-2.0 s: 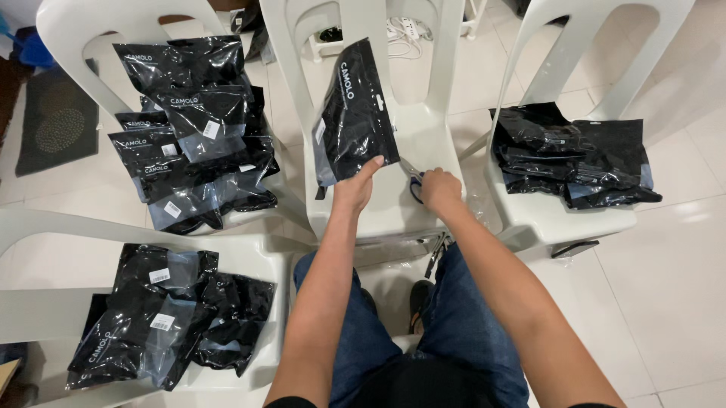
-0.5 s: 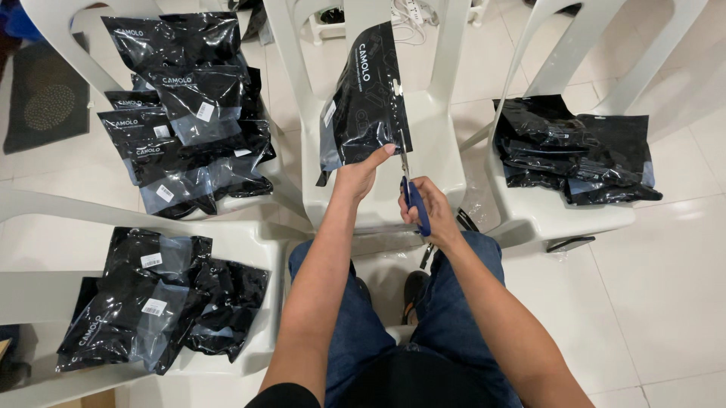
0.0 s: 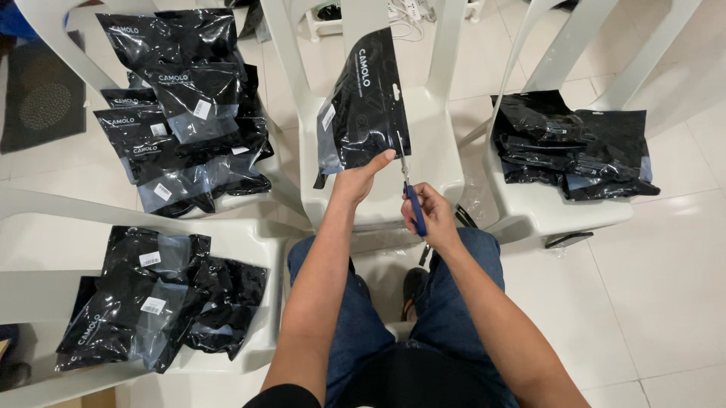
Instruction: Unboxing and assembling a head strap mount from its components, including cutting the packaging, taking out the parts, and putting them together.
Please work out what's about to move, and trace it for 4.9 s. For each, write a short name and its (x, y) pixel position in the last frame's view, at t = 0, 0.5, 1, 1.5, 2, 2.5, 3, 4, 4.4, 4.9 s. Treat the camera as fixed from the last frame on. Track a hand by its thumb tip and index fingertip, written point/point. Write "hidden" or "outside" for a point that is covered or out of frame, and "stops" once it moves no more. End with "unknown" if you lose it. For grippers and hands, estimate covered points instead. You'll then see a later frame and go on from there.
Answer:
black CAMOLO pouch: (363, 109) (363, 120) (371, 136) (375, 148) (364, 153) (370, 159) (343, 151) (341, 141) (357, 159) (376, 133)
blue-handled scissors: (411, 195) (408, 193) (411, 176) (416, 157) (417, 97) (418, 157) (385, 175) (369, 187) stops
black pouch top strip: hidden hidden hidden hidden hidden (408, 160) (408, 160) (369, 139) (411, 143) (486, 125)
left hand: (388, 164)/(376, 142) (392, 174)/(379, 157) (406, 184)/(386, 168) (414, 199)/(397, 175) (400, 205)/(379, 184) (397, 193)/(388, 172) (371, 194)/(362, 181) (352, 165)/(353, 162) (353, 186)/(310, 176) (346, 148)/(347, 140)
right hand: (405, 207)/(406, 204) (402, 203)/(402, 209) (404, 180)/(404, 191) (408, 156)/(410, 170) (410, 101)/(411, 120) (419, 172)/(426, 156) (380, 182)/(384, 175) (373, 157)/(362, 137) (397, 133)/(398, 128) (476, 115)/(489, 109)

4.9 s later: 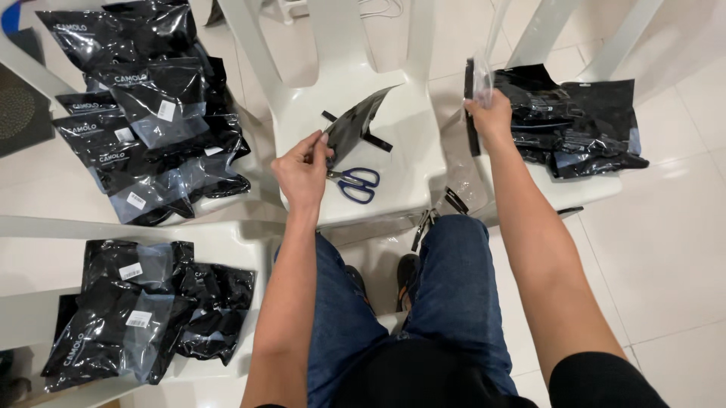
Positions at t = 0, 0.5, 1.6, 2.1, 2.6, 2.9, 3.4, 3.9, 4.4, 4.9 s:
black CAMOLO pouch: (353, 127) (350, 124) (349, 112) (357, 128) (362, 132) (364, 134) (361, 134) (358, 130) (361, 137) (371, 142)
left hand: (322, 145)/(322, 136) (318, 134)/(321, 135) (354, 133)/(352, 121) (355, 116)/(346, 113) (360, 118)/(355, 113) (363, 123)/(360, 122) (362, 128)/(359, 126) (362, 129)/(361, 128) (367, 134)/(360, 154) (359, 155)/(350, 167)
right hand: (460, 98)/(473, 91) (399, 128)/(396, 118) (359, 84)/(357, 100) (355, 128)/(356, 125) (363, 130)/(364, 123) (363, 133)/(370, 130) (362, 135)/(368, 133) (369, 133)/(374, 136) (376, 143)/(379, 148) (395, 149)/(395, 146)

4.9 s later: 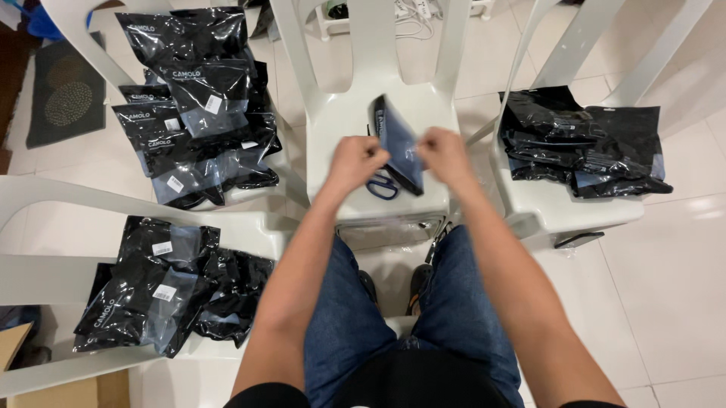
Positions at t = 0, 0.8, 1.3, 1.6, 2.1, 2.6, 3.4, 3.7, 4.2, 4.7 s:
black CAMOLO pouch: (397, 145) (404, 106) (382, 114) (372, 112) (359, 96) (363, 94) (356, 99) (336, 109) (368, 133) (362, 130)
small clear plastic bag: hidden hidden hidden hidden hidden hidden (421, 153) (437, 134) (417, 112) (398, 137)
small black mount piece: hidden hidden hidden hidden hidden hidden hidden (426, 129) (409, 111) hidden
larger clear plastic bag: hidden hidden hidden hidden hidden hidden hidden (455, 144) (433, 114) (407, 137)
black mount bracket: hidden hidden hidden hidden hidden hidden (417, 159) (450, 146) (435, 119) (409, 140)
left hand: (384, 156)/(376, 167) (366, 146)/(372, 168) (336, 145)/(348, 127) (301, 129)/(330, 110) (288, 103)/(335, 89) (302, 101)/(346, 88) (291, 110)/(325, 97) (276, 128)/(305, 114) (351, 144)/(332, 151) (370, 167)/(368, 158)
right hand: (419, 153)/(419, 151) (433, 105)/(433, 110) (445, 139)/(448, 145) (414, 148)/(429, 150) (405, 144)/(407, 137) (399, 146)/(405, 144) (428, 130)/(430, 127) (465, 128)/(462, 129) (447, 98)/(434, 109) (419, 118)/(411, 121)

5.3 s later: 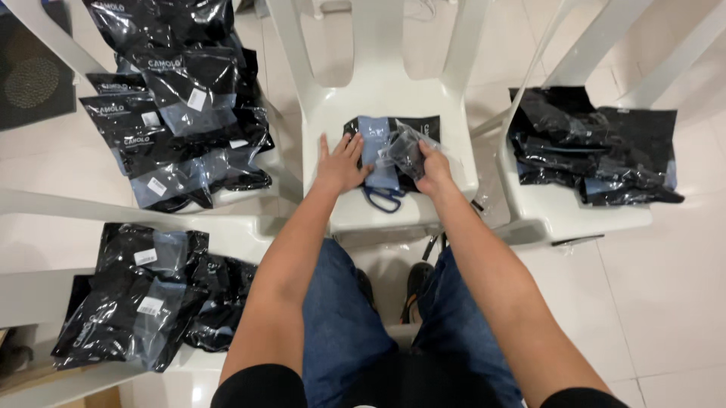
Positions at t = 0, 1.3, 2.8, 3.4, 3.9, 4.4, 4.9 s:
small clear plastic bag: (399, 151) (381, 134) (385, 137) (376, 115) (358, 107) (330, 113) (386, 152)
small black mount piece: hidden (382, 140) (382, 150) (376, 118) (376, 122) (371, 154) hidden
larger clear plastic bag: (413, 154) hidden (431, 132) stops
black mount bracket: (411, 156) hidden hidden (426, 141) stops
left hand: (375, 169)/(365, 144) (380, 127)/(359, 113) (382, 142)/(382, 146) (346, 118)/(349, 97) (318, 108)/(324, 88) (288, 112)/(292, 96) (375, 131)/(387, 114)
right hand: (417, 135)/(409, 138) (395, 138)/(392, 135) (405, 138)/(388, 132) (396, 136)/(397, 111) (387, 144)/(394, 119) (382, 166)/(382, 153) (405, 129)/(402, 117)

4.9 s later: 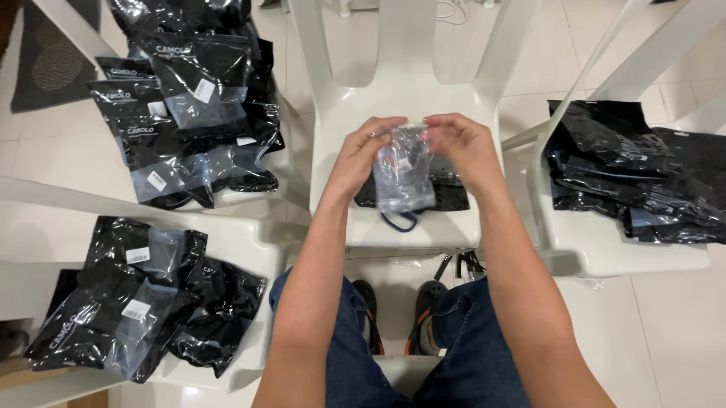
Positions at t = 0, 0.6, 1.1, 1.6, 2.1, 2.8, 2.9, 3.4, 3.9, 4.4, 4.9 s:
small clear plastic bag: (403, 167) (407, 185) (407, 163) (575, 136) (532, 178) hidden hidden hidden hidden hidden hidden
larger clear plastic bag: (446, 170) hidden hidden (516, 155) (507, 139) (399, 134) (412, 132) (440, 132) (442, 132) (436, 137) (441, 138)
black mount bracket: (446, 172) hidden hidden (491, 161) (480, 145) (398, 140) (416, 152) (419, 149) (422, 146) (424, 144) (433, 140)
left hand: (392, 142)/(407, 124) (414, 168)/(406, 135) (406, 134)/(397, 122) (478, 186)/(473, 154) (455, 152)/(460, 144) (384, 125)/(380, 120) (420, 141)/(407, 129) (431, 151)/(420, 136) (412, 144)/(414, 150) (402, 144)/(410, 144) (415, 138)/(422, 118)
right hand: (427, 142)/(425, 128) (412, 158)/(423, 123) (420, 142)/(422, 143) (584, 124)/(590, 119) (545, 127)/(566, 116) (412, 147)/(426, 146) (407, 145)/(424, 149) (421, 145)/(416, 145) (426, 146)/(430, 154) (433, 150)/(420, 142) (448, 146)/(426, 126)

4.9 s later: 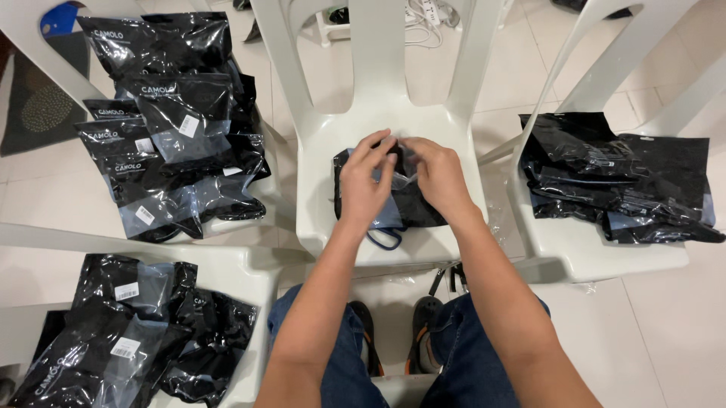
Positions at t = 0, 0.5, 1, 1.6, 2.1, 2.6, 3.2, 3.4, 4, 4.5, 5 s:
larger clear plastic bag: (399, 165) (387, 136) (373, 131) (375, 135) (376, 142) (383, 144) (398, 153) (396, 159) (429, 161) (552, 148) hidden
black mount bracket: (402, 164) (378, 131) (373, 135) (404, 171) (411, 170) (407, 191) (407, 191) (408, 190) (409, 186) (410, 184) (402, 169)
left hand: (391, 161)/(396, 143) (342, 146)/(367, 137) (337, 141)/(355, 111) (331, 143)/(350, 114) (341, 141)/(361, 116) (327, 133)/(352, 111) (406, 180)/(396, 147) (367, 147)/(379, 138) (395, 155)/(397, 146) (406, 198)/(406, 162) (395, 175)/(395, 145)
right hand: (424, 166)/(401, 149) (417, 147)/(416, 129) (384, 168)/(390, 152) (408, 164)/(406, 159) (407, 178)/(413, 167) (423, 174)/(422, 130) (422, 147)/(421, 135) (421, 150)/(451, 111) (475, 127)/(479, 134) (532, 149)/(528, 149) (409, 199)/(417, 155)

